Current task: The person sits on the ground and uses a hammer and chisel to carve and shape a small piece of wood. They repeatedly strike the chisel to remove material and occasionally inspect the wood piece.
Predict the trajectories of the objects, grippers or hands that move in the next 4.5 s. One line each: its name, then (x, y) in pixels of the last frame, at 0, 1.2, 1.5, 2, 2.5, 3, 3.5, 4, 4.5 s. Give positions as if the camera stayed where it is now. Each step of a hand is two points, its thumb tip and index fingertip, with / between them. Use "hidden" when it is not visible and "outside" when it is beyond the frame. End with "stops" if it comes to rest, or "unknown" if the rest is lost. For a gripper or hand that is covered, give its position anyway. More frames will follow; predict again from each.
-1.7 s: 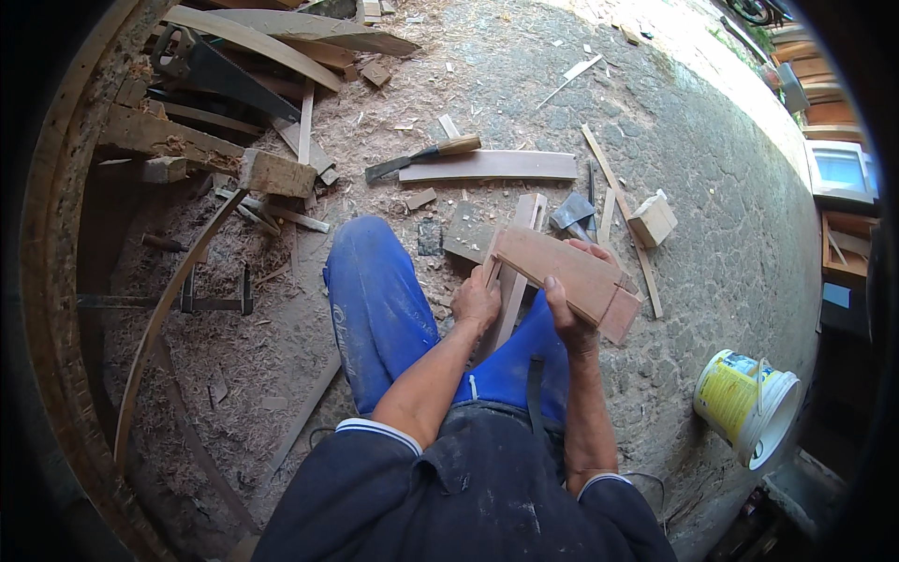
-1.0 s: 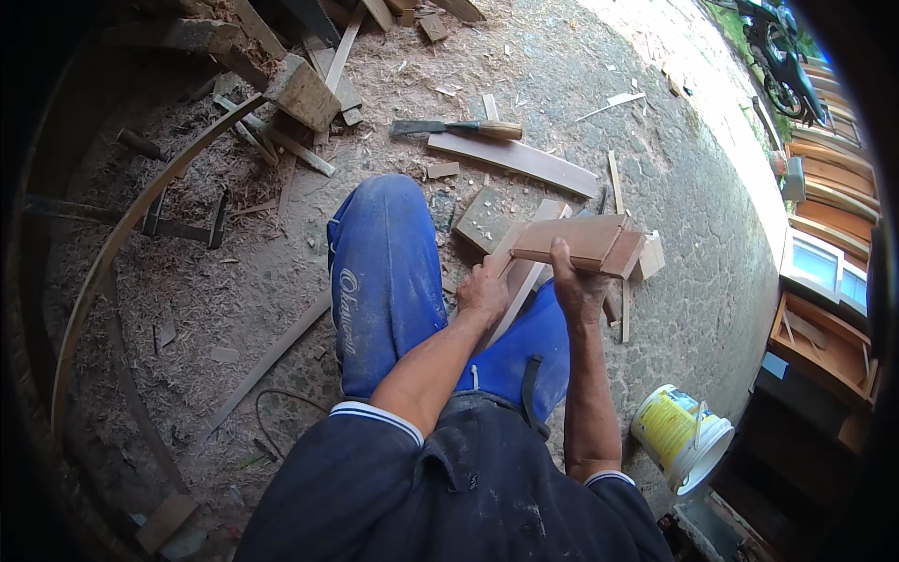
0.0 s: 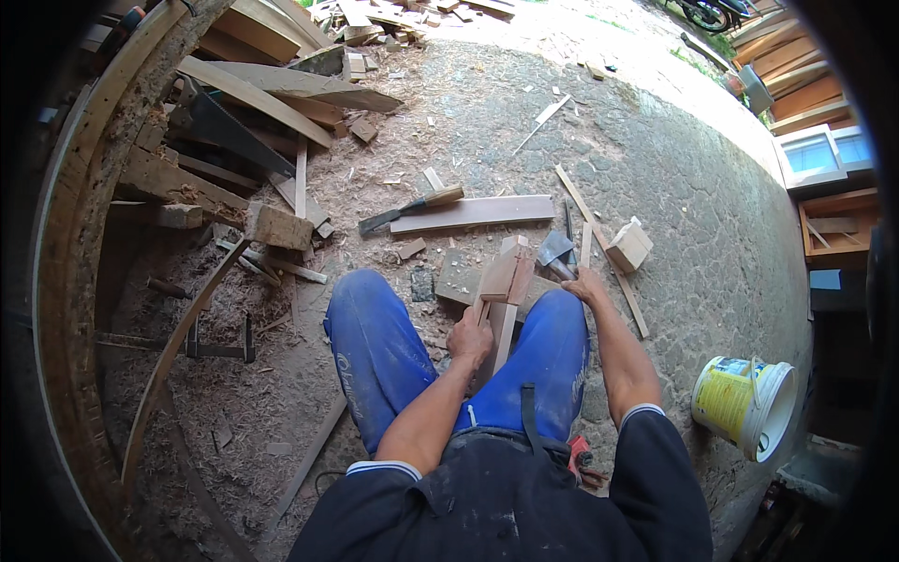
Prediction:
short wooden board with tenons: (507, 273) (507, 273) (507, 273) (507, 273) (507, 273) (513, 253) (501, 260) (481, 255) (477, 259)
hatchet with wooden handle: (565, 267) (592, 269) (588, 264) (590, 242) (587, 242) (601, 245) (590, 265) (611, 290) (605, 361)
long grooved wooden rail: (479, 320) (478, 315) (479, 318) (479, 318) (477, 318) (479, 339) (479, 339) (474, 338) (469, 339)
left hand: (487, 322)/(475, 315) (488, 320)/(475, 313) (490, 320)/(477, 315) (492, 321)/(481, 314) (505, 308)/(480, 281) (518, 270)/(522, 239) (508, 271)/(505, 229) (484, 297)/(484, 288) (488, 287)/(482, 283)
right hand: (562, 284)/(574, 268) (577, 287)/(583, 265) (576, 283)/(586, 261) (592, 269)/(592, 229) (589, 270)/(586, 216) (574, 260)/(588, 234) (574, 273)/(581, 246) (584, 301)/(599, 292) (590, 356)/(593, 361)

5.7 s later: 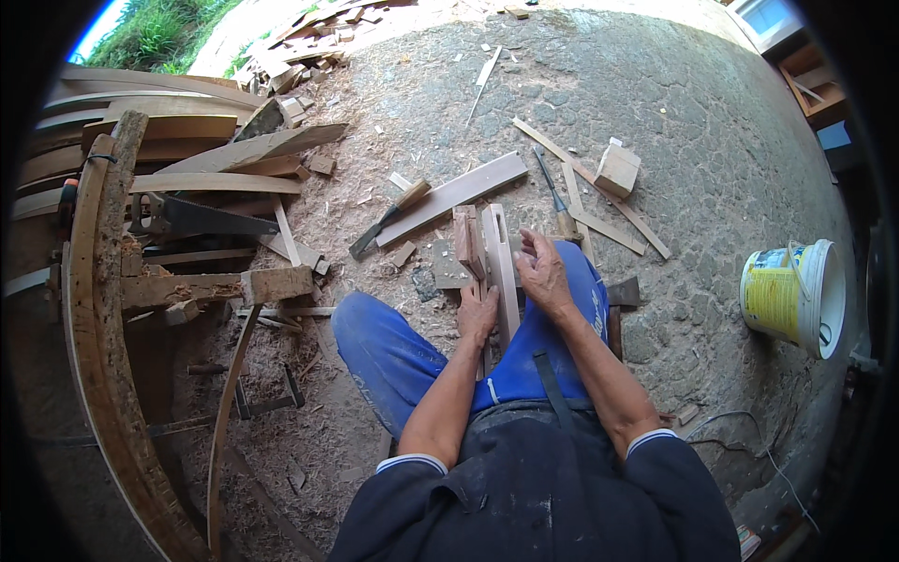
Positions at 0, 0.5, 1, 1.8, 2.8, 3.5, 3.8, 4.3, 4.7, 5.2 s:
short wooden board with tenons: (469, 242) (464, 245) (457, 254) (470, 268) (485, 211) (437, 234) (453, 243) (462, 244) (456, 231) (492, 206)
long pale mortised wooden rail: (501, 274) (503, 275) (501, 274) (500, 291) (500, 291) (505, 286) (510, 283) (507, 281) (512, 293) (512, 293)
left hand: (495, 288)/(473, 283) (493, 288)/(469, 279) (494, 288)/(474, 281) (498, 295)/(480, 289) (408, 229)/(430, 202) (442, 233)/(413, 198) (459, 243)/(440, 207) (464, 240)/(446, 206) (458, 228)/(441, 204) (515, 215)/(495, 188)
right hand: (519, 257)/(527, 232) (495, 276)/(519, 251) (492, 271)/(512, 244) (464, 199)/(467, 239) (560, 159)/(541, 169) (501, 310)/(515, 283) (505, 302)/(521, 276) (496, 300)/(511, 279) (560, 252)/(569, 226) (602, 319)/(622, 302)

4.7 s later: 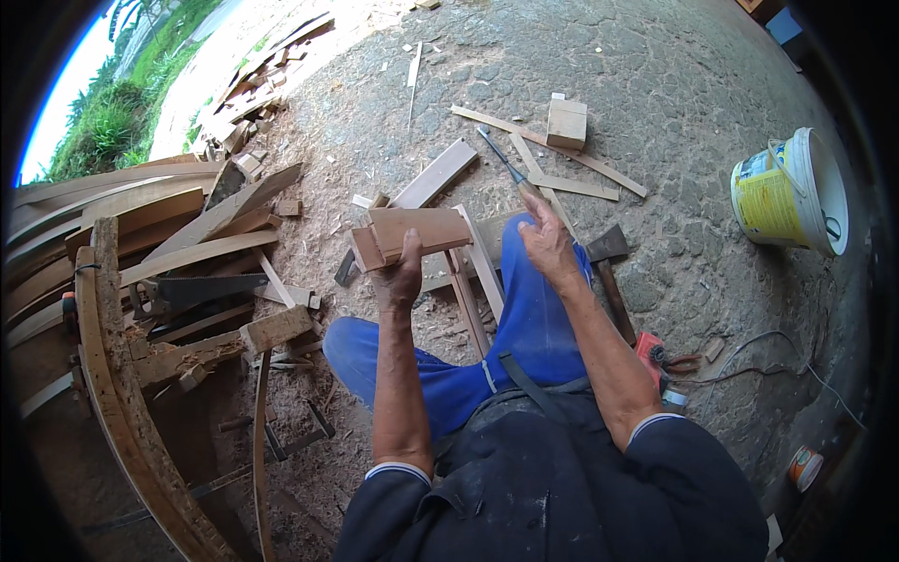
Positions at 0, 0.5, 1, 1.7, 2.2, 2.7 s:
short wooden board with tenons: (410, 236) (433, 202) (437, 197) (449, 206) (458, 212) (430, 194)
hatchet with wooden handle: (607, 268) (611, 265) (475, 172) (438, 212) (416, 199) (446, 139)
left hand: (411, 232)/(390, 215) (459, 203)/(431, 184) (458, 198)/(435, 183) (470, 205)/(463, 186) (471, 201)/(465, 197) (451, 181)/(426, 164)
right hand: (524, 223)/(528, 194) (598, 276)/(613, 253) (530, 195)/(509, 138) (495, 199)/(482, 189) (493, 187)/(478, 173) (477, 178)/(466, 128)

